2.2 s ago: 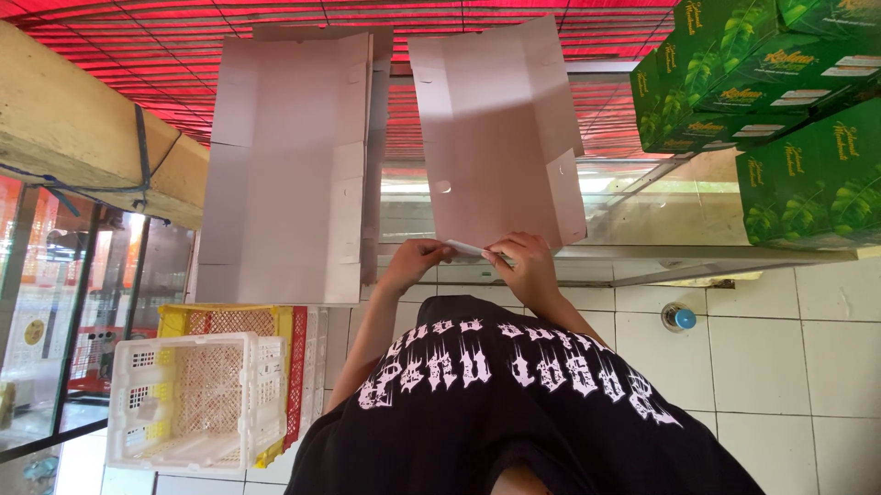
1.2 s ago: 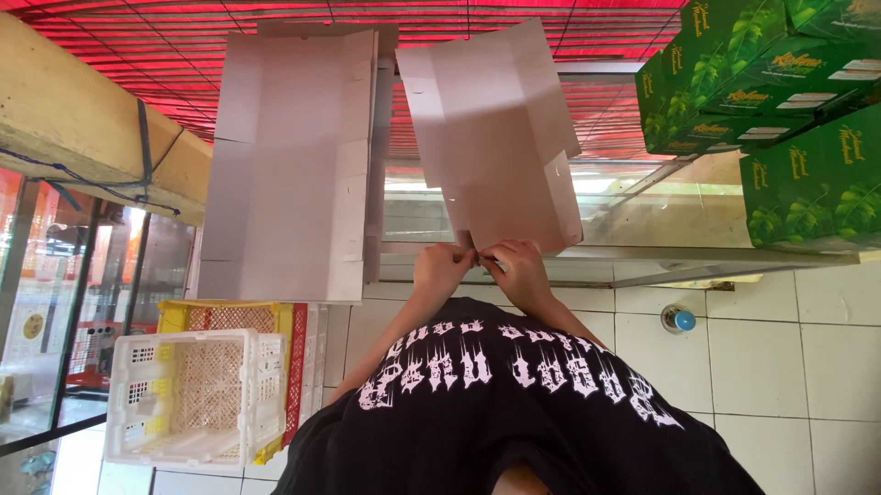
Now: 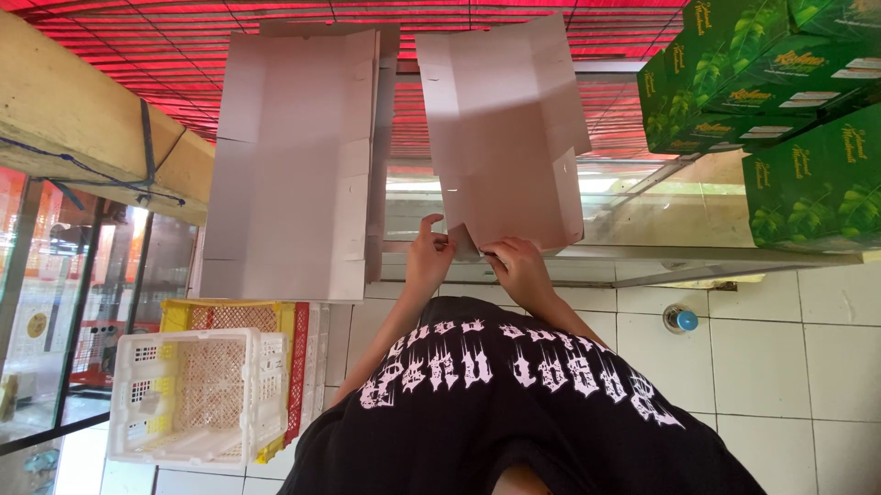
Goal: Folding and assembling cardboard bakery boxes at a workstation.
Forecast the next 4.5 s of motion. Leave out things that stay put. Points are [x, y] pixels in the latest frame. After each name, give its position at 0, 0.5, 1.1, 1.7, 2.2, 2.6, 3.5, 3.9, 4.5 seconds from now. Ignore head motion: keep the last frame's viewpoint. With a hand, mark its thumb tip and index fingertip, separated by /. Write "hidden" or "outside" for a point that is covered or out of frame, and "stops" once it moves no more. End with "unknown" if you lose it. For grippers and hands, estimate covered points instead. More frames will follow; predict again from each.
cardboard bakery box with green print and grey inside: [502, 139] [502, 139] [502, 138] [502, 142] [502, 140] [502, 144] [500, 158] [504, 176] [509, 178]
left hand: [453, 242]/[440, 218] [454, 243]/[441, 218] [468, 243]/[455, 220] [472, 249]/[465, 224] [476, 243]/[466, 224] [472, 244]/[465, 229] [462, 244]/[457, 261] [456, 253]/[451, 268] [457, 265]/[449, 269]
right hand: [487, 260]/[484, 250] [486, 259]/[484, 251] [491, 255]/[485, 241] [493, 258]/[486, 240] [492, 259]/[480, 240] [492, 256]/[486, 241] [470, 255]/[471, 255] [452, 271]/[451, 275] [462, 271]/[455, 265]

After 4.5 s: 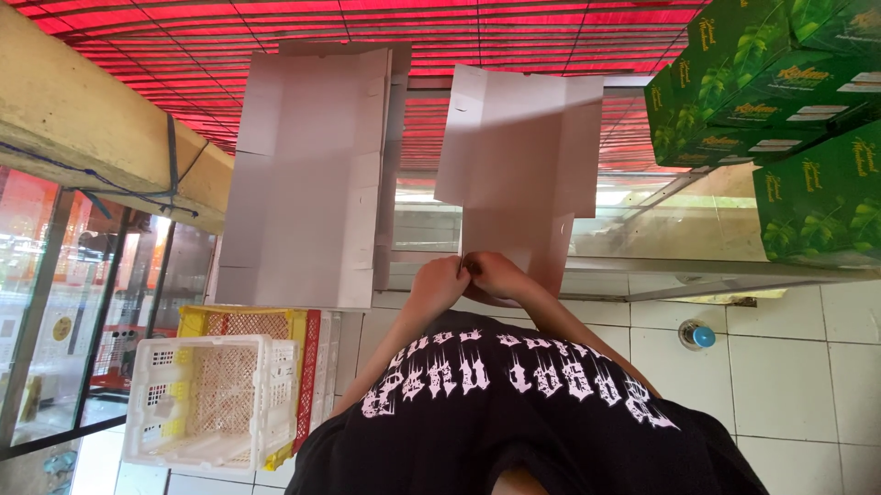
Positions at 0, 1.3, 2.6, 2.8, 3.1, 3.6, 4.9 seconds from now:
cardboard bakery box with green print and grey inside: [518, 183] [509, 181] [502, 186] stops
left hand: [465, 269]/[457, 273] [474, 267]/[460, 273] [567, 196]/[572, 188] [567, 192]/[571, 184] [579, 189]/[575, 184] [574, 198]/[574, 183] [555, 185]/[542, 179]
right hand: [470, 275]/[463, 269] [547, 246]/[558, 230] [542, 259]/[552, 253] [543, 258]/[551, 254] [546, 259]/[554, 254] [546, 260]/[552, 255] [543, 238]/[553, 228]

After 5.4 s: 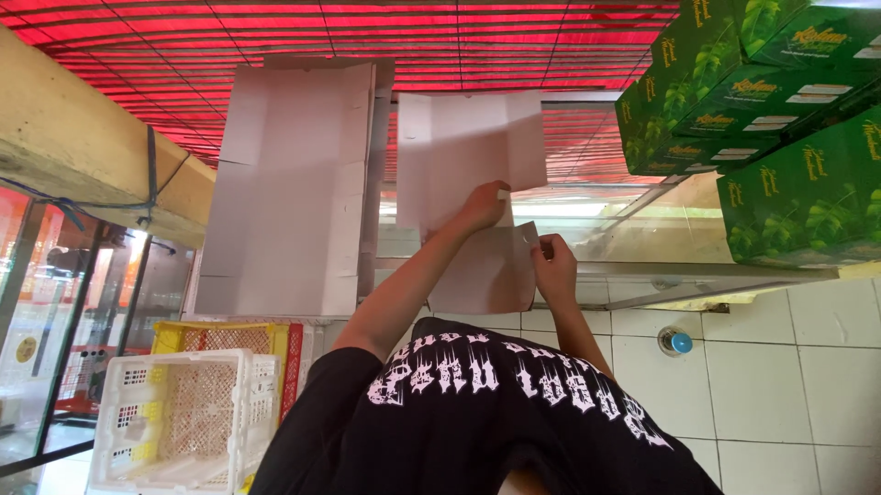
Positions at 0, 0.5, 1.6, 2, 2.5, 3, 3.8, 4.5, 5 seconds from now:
cardboard bakery box with green print and grey inside: [469, 201] [447, 201] [476, 189] [470, 194] [478, 194] [480, 191] [473, 197] stops
left hand: [504, 199]/[507, 189] [468, 216]/[478, 197] [499, 242]/[513, 218] [502, 241]/[507, 218] [500, 241]/[508, 223] [502, 246]/[508, 231] [500, 238]/[503, 234] [506, 238]/[505, 241] [504, 243]/[507, 245]
right hand: [534, 244]/[537, 243] [527, 250]/[529, 251] [525, 231]/[520, 230] [517, 231]/[511, 234] [517, 238]/[509, 241] [518, 237]/[511, 234] [515, 241]/[506, 241] [516, 237]/[509, 239] [518, 245]/[516, 246]

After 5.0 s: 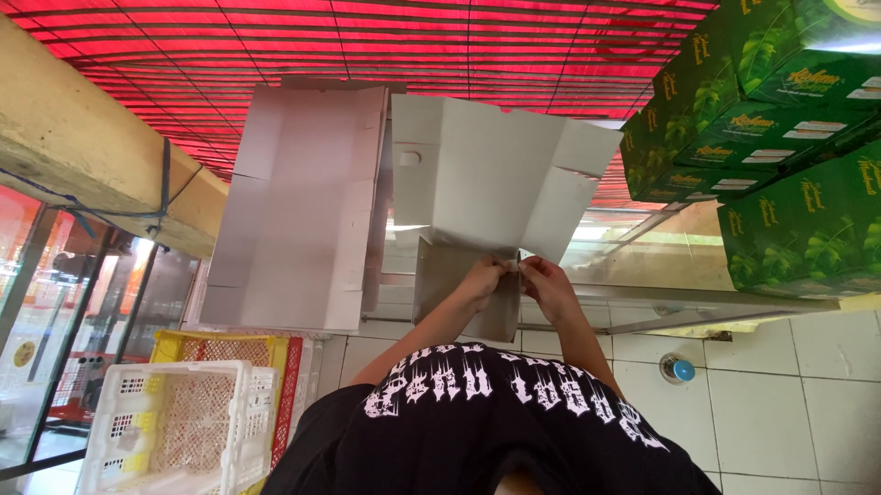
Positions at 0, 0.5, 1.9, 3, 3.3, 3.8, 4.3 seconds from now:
cardboard bakery box with green print and grey inside: [483, 220] [487, 218] [489, 216] [489, 211] [491, 207] [492, 204] [498, 202]
left hand: [508, 263]/[511, 264] [512, 271]/[518, 264] [432, 252]/[434, 233] [440, 262]/[431, 232] [440, 255]/[432, 224] [438, 264]/[431, 227] [439, 265]/[435, 234]
right hand: [523, 264]/[521, 266] [521, 263]/[523, 262] [520, 260]/[525, 263] [448, 257]/[453, 246] [436, 233]/[442, 227] [447, 228]/[445, 216] [464, 201]/[458, 196]

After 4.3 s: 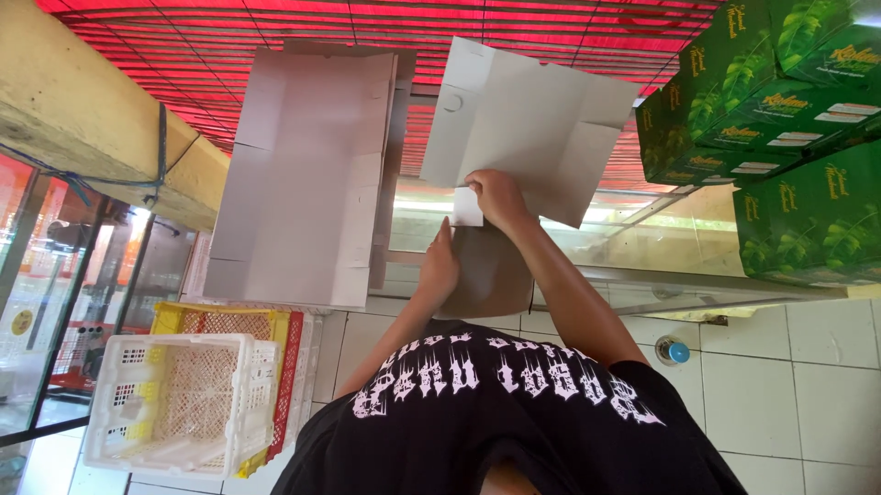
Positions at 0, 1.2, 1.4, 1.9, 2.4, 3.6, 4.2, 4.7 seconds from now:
cardboard bakery box with green print and grey inside: [509, 186] [501, 208] [501, 212] [500, 214] [501, 213] [499, 225] [505, 226] [508, 218]
left hand: [447, 250]/[443, 218] [444, 241]/[451, 244] [445, 244]/[451, 248] [445, 244]/[453, 246] [449, 251]/[455, 251] [446, 244]/[448, 248] [447, 243]/[449, 244] [447, 245]/[442, 241]
right hand: [474, 184]/[468, 179] [457, 259]/[453, 236] [458, 261]/[453, 237] [455, 254]/[454, 234] [451, 256]/[452, 238] [447, 260]/[450, 237] [459, 246]/[454, 237] [466, 242]/[457, 236]

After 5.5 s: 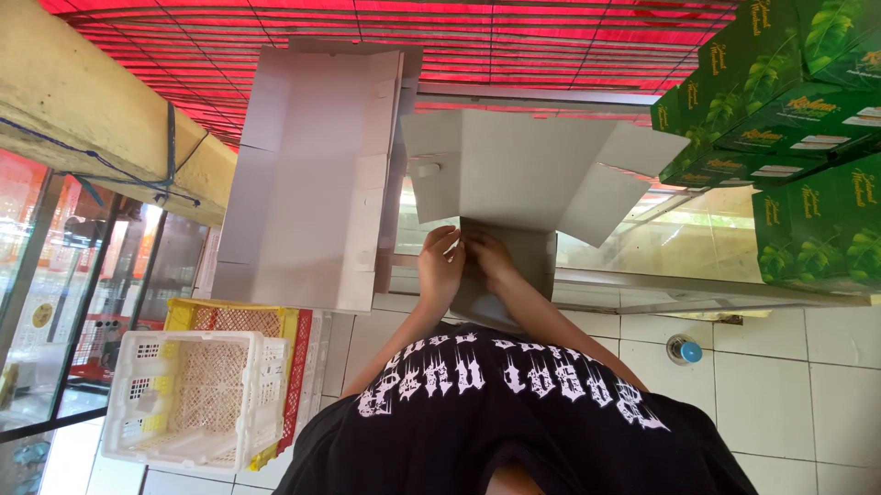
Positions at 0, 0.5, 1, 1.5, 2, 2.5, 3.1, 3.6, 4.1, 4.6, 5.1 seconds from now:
cardboard bakery box with green print and grey inside: [513, 210] [519, 195] [520, 204] [519, 217] [507, 230] [490, 254] [489, 227] [497, 232] [493, 230] stops
left hand: [460, 242]/[460, 230] [461, 242]/[462, 229] [459, 241]/[460, 230] [459, 242]/[461, 228] [502, 248]/[504, 223] [556, 282]/[569, 249] [512, 235]/[515, 219] [502, 233]/[517, 213] [509, 241]/[527, 226] stops
right hand: [467, 239]/[461, 232] [514, 243]/[507, 235] [613, 197]/[617, 195] [616, 207]/[615, 204] [574, 241]/[583, 240] [547, 268]/[558, 260] [556, 257]/[570, 255] [561, 235]/[565, 243] [553, 229]/[555, 238] stops

